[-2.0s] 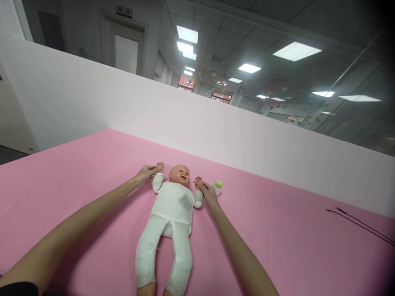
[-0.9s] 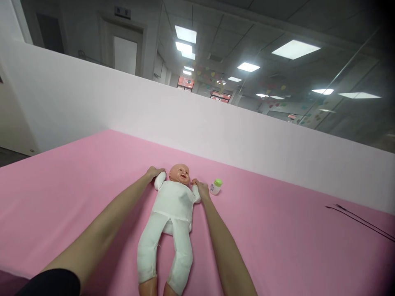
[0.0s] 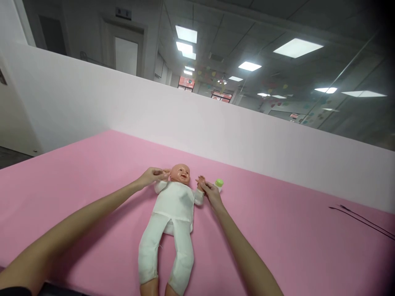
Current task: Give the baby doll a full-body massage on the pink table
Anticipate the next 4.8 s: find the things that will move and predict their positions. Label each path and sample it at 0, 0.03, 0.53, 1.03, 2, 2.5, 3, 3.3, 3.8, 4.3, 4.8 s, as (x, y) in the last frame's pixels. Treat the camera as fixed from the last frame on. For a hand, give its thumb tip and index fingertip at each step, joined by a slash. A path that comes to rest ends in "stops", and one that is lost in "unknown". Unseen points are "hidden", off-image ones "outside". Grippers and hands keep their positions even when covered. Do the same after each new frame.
left hand: (167, 176)/(165, 179) (168, 173)/(164, 177) (164, 167)/(159, 172) (137, 179)/(126, 183) (209, 169)/(218, 178) unknown
right hand: (200, 184)/(197, 183) (200, 182)/(197, 182) (201, 183)/(197, 185) (221, 205)/(228, 216) (220, 192)/(216, 179) (201, 182)/(202, 170) (183, 181)/(190, 166) (173, 189)/(178, 170) (174, 205)/(176, 190) (180, 204)/(185, 191) (176, 198)/(178, 187)

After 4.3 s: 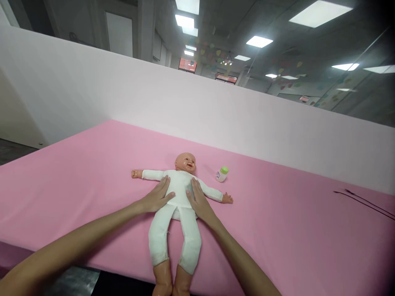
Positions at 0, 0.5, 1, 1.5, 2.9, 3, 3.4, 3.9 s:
left hand: (175, 192)/(171, 178) (188, 191)/(183, 176) (182, 200)/(178, 183) (175, 197)/(170, 181) (176, 186)/(171, 174) (172, 193)/(168, 180) (166, 230)/(160, 245) outside/(169, 274)
right hand: (187, 191)/(191, 179) (183, 186)/(184, 175) (182, 198)/(182, 184) (191, 192)/(194, 181) (195, 189)/(195, 179) (202, 190)/(202, 182) (225, 194)/(228, 202) (221, 191)/(225, 193)

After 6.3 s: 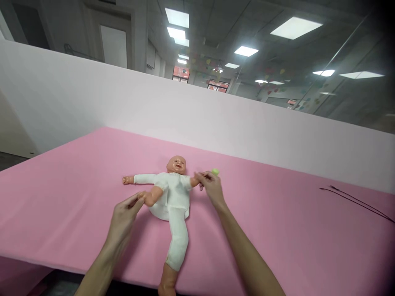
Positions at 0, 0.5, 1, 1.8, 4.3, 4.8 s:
right hand: (196, 176)/(198, 181) (218, 173)/(219, 180) (194, 180)/(197, 183) (218, 176)/(218, 182) (193, 251)/(194, 230) unknown

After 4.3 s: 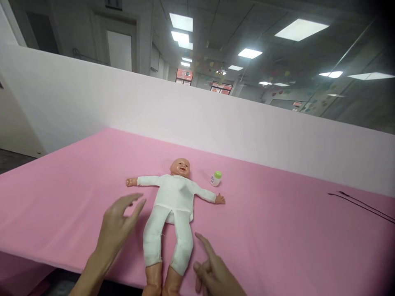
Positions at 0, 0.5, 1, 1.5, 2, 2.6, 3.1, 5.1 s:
left hand: (141, 203)/(142, 198) (140, 188)/(139, 184) (153, 164)/(149, 166) (172, 178)/(169, 177) (150, 166)/(148, 170) (161, 172)/(159, 174) (160, 171)/(159, 170) (164, 174)/(162, 174)

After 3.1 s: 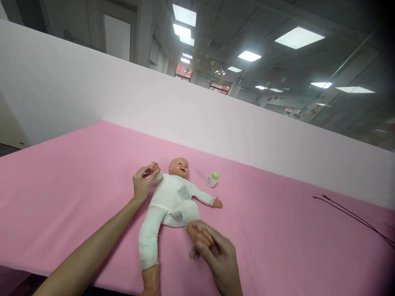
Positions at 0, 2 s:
right hand: (193, 235)/(188, 223) (184, 229)/(180, 217)

